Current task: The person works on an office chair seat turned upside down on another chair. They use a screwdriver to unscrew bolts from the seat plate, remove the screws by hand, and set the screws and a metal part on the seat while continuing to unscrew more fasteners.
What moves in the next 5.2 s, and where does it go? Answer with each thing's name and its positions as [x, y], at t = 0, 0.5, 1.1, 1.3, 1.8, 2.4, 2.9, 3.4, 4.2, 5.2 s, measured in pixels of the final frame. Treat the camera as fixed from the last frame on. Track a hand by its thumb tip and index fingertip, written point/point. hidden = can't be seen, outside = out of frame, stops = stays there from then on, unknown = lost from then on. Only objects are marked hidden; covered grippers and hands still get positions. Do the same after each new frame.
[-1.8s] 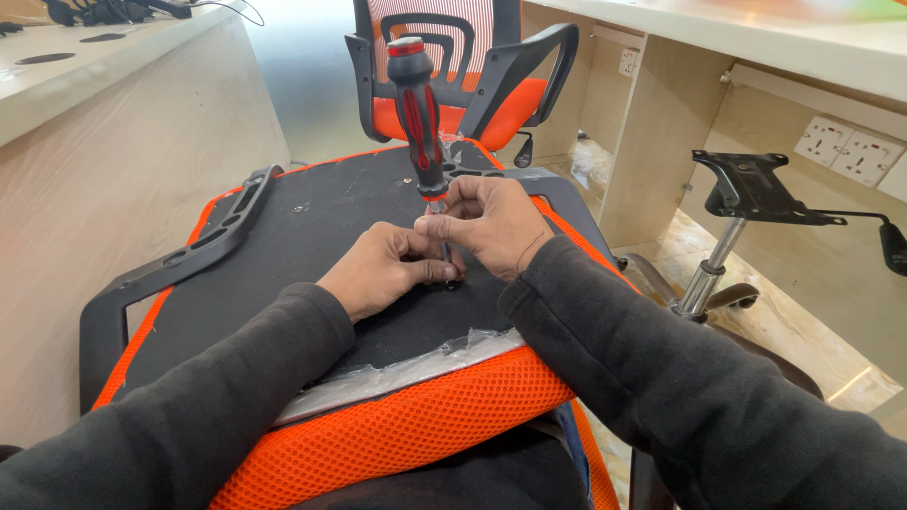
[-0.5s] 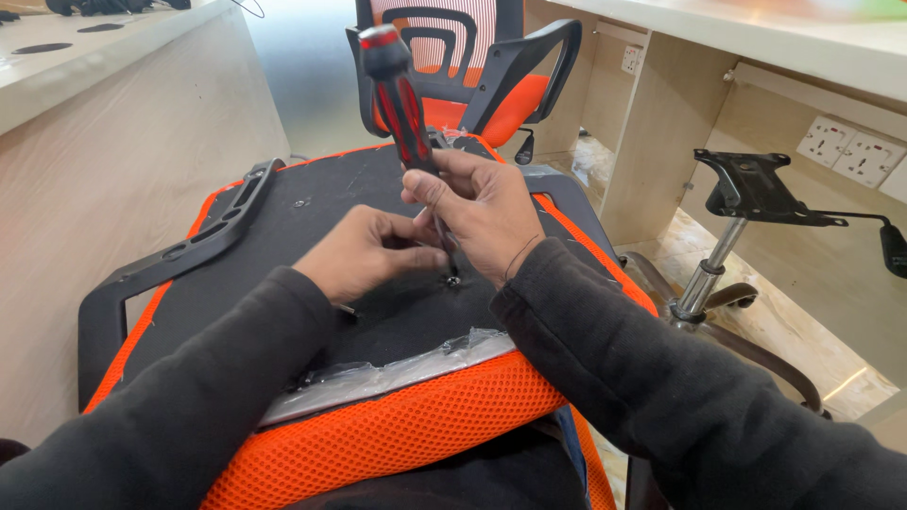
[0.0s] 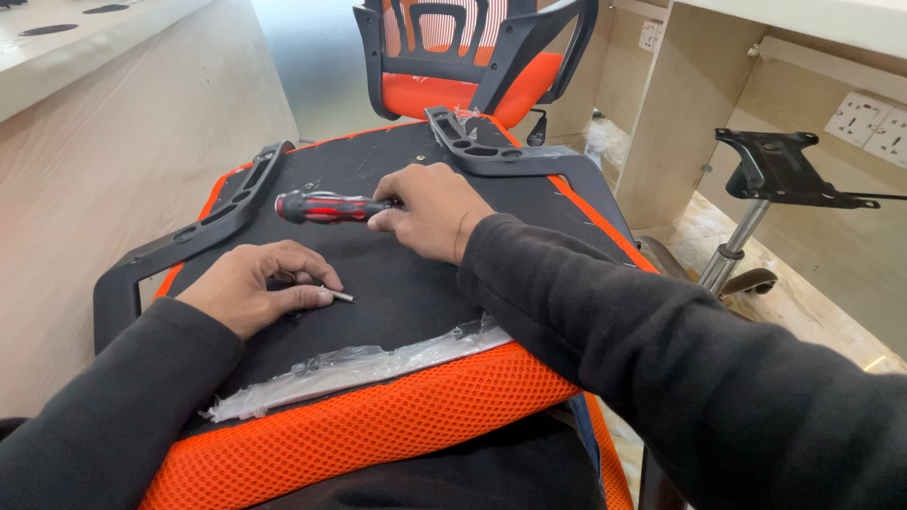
red and black screwdriver: [347, 210] [300, 141] [269, 147] [243, 146] [204, 164] [177, 166] [178, 165] [190, 165] [188, 155] [169, 172]
small metal bolt: [337, 295] [263, 246] [290, 297] [264, 286] hidden hidden hidden hidden hidden hidden
left hand: [330, 301]/[337, 289] [248, 248]/[268, 253] [284, 298]/[278, 289] [254, 290]/[249, 284] [218, 285]/[234, 284] [253, 304]/[263, 288] [257, 305]/[259, 297] [270, 294]/[278, 296] [282, 297]/[273, 286] [291, 305]/[279, 303]
right hand: [375, 224]/[381, 207] [322, 162]/[320, 174] [259, 172]/[249, 189] [230, 174]/[221, 188] [194, 190]/[186, 199] [178, 203]/[165, 195] [173, 208]/[170, 189] [175, 192]/[178, 196] [188, 168]/[174, 207] [183, 199]/[171, 211]

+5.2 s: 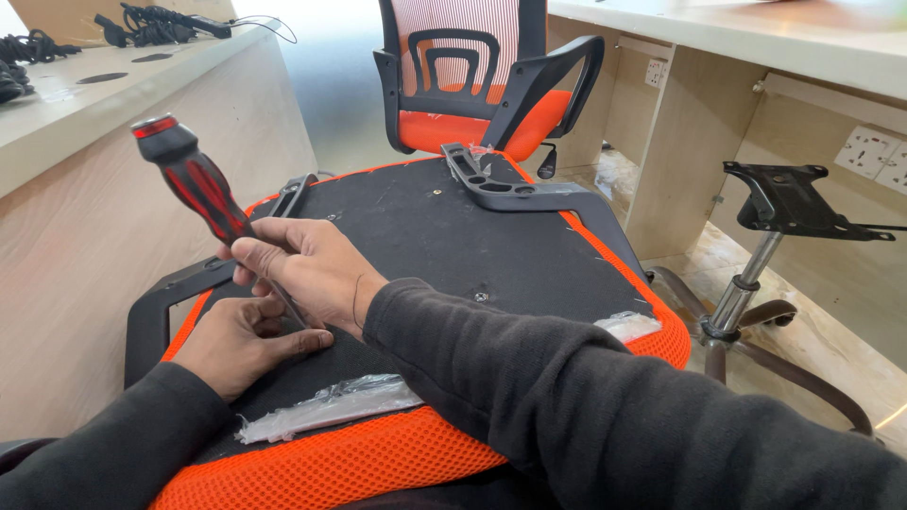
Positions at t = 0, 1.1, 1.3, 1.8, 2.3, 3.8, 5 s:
red and black screwdriver: [224, 215] [229, 217] [241, 209] [236, 213] [258, 207] [237, 207] [241, 207]
right hand: [236, 240]/[222, 250] [265, 287]/[279, 276] [271, 268]/[255, 263] [264, 277]/[272, 268] [278, 272]/[277, 266] [254, 275]/[262, 270] [256, 281]/[266, 267]

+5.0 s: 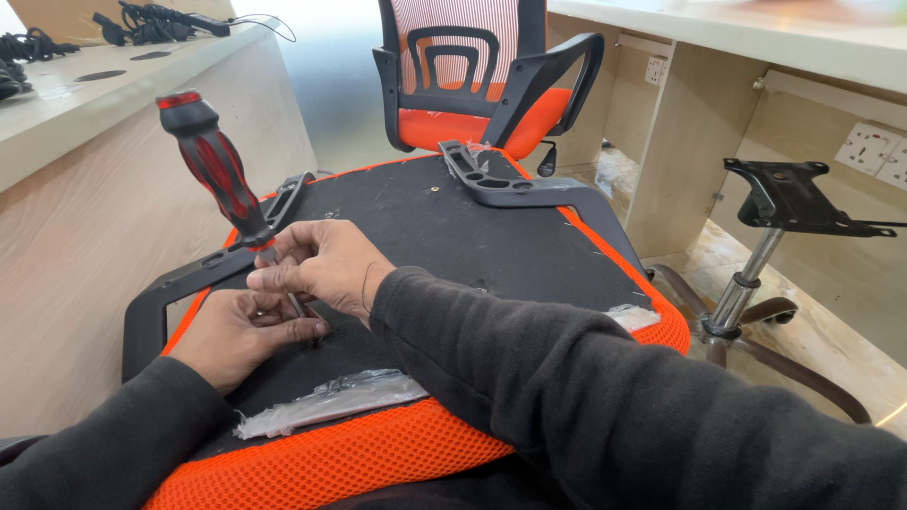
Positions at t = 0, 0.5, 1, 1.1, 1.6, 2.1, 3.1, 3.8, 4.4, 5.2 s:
red and black screwdriver: [240, 205] [239, 203] [229, 207] [233, 207] [253, 202] [253, 198] [251, 204] [263, 198] stops
left hand: [319, 326]/[307, 332] [311, 325]/[306, 327] [319, 329]/[313, 323] [316, 327]/[315, 319] [312, 317]/[320, 319] [315, 312]/[319, 314] [311, 312]/[316, 308] [305, 312]/[312, 308] [313, 318]/[313, 313] [312, 317]/[320, 314]
right hand: [255, 280]/[265, 266] [254, 276]/[263, 267] [249, 269]/[245, 271] [249, 279]/[255, 267] [261, 258]/[266, 257] [269, 254]/[275, 256] [274, 262]/[269, 261] [273, 259]/[274, 260] [275, 265]/[284, 255] [271, 260]/[272, 256]

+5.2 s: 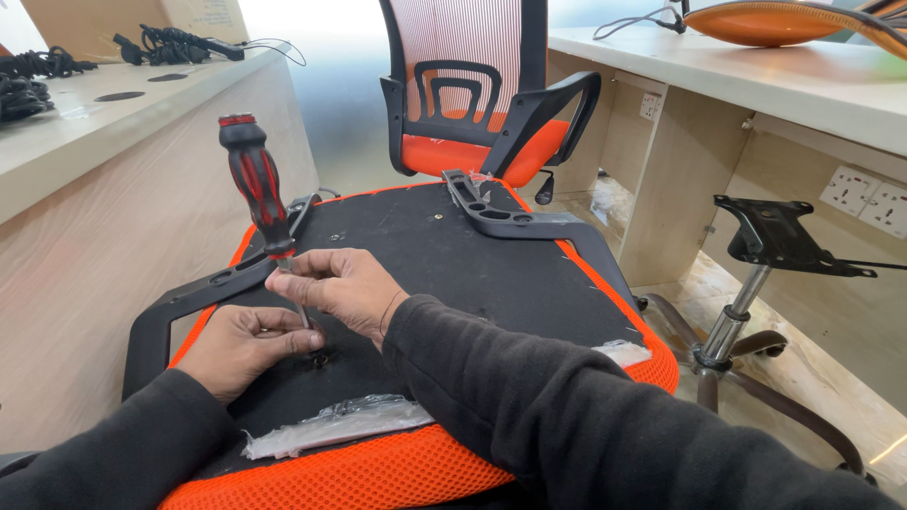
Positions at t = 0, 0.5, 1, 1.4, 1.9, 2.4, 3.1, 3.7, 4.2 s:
right hand: [279, 284]/[279, 280] [278, 284]/[279, 281] [280, 287]/[282, 285] [280, 278]/[271, 284] [278, 285]/[276, 284] [276, 287]/[277, 285] [279, 281]/[276, 278] [271, 281]/[267, 283] [271, 279]/[256, 285]

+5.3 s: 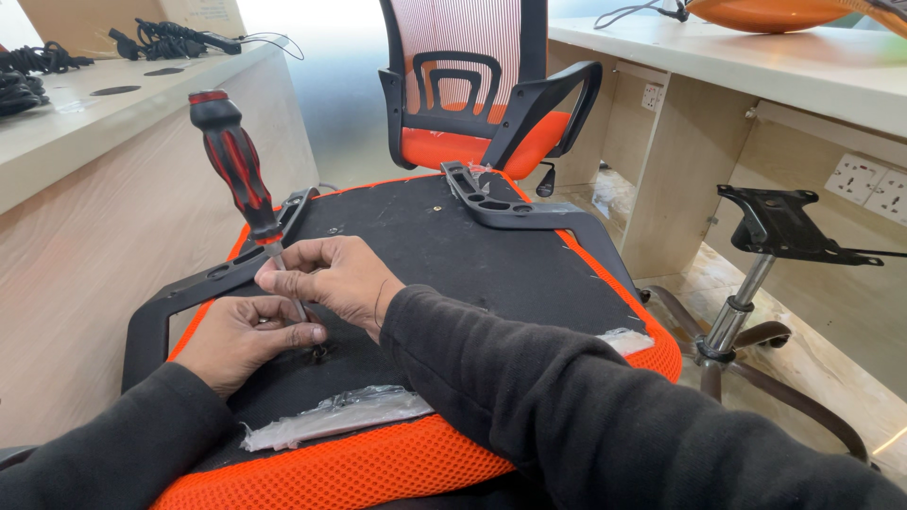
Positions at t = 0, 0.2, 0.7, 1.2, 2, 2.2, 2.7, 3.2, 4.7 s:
red and black screwdriver: [256, 208] [257, 208] [257, 207] [263, 205] [244, 205] [242, 205] [247, 205] [283, 190] [357, 292]
small metal bolt: [317, 350] [318, 350] [318, 349] [318, 347] [319, 346] [319, 345] [320, 346] [314, 331] hidden
left hand: [315, 333]/[309, 339] [313, 333]/[314, 333] [315, 333]/[312, 336] [315, 333]/[313, 334] [314, 330]/[312, 332] [314, 329]/[310, 334] [316, 328]/[313, 331] [339, 344]/[334, 337] [292, 310]/[292, 291]
right hand: [272, 278]/[271, 273] [276, 277]/[273, 272] [274, 272]/[272, 269] [275, 269]/[282, 266] [271, 263]/[262, 269] [262, 279]/[269, 269] [268, 271]/[272, 267] [291, 247]/[279, 255] [299, 349]/[307, 330]

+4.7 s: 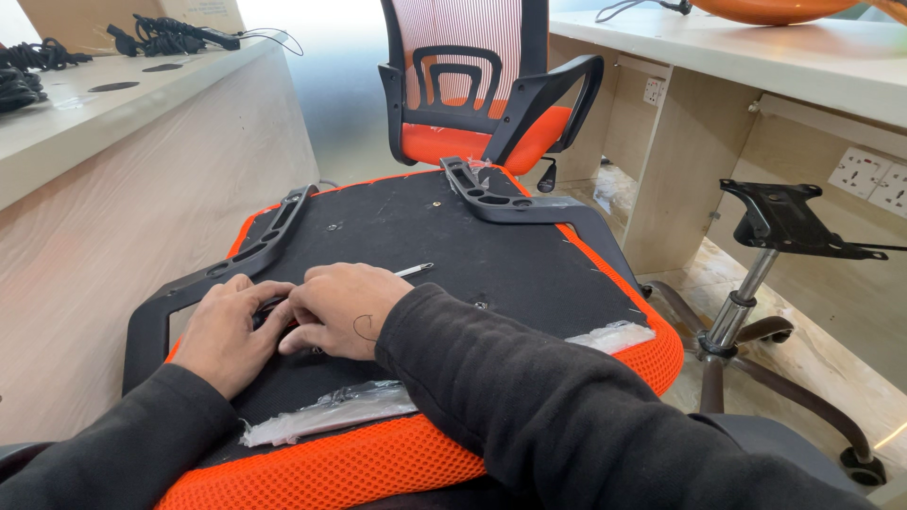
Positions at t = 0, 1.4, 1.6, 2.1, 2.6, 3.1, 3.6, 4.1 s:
left hand: [288, 308]/[289, 290] [249, 310]/[245, 246] [251, 308]/[240, 236] [264, 322]/[251, 220] [271, 328]/[253, 219] [286, 330]/[266, 228] [301, 320]/[313, 286] [303, 320]/[312, 284]
right hand: [296, 348]/[303, 329] [304, 296]/[282, 291] [292, 297]/[273, 287] [265, 310]/[254, 296] [266, 313]/[260, 297] [277, 297]/[271, 282] [310, 324]/[295, 323] [313, 341]/[312, 337]

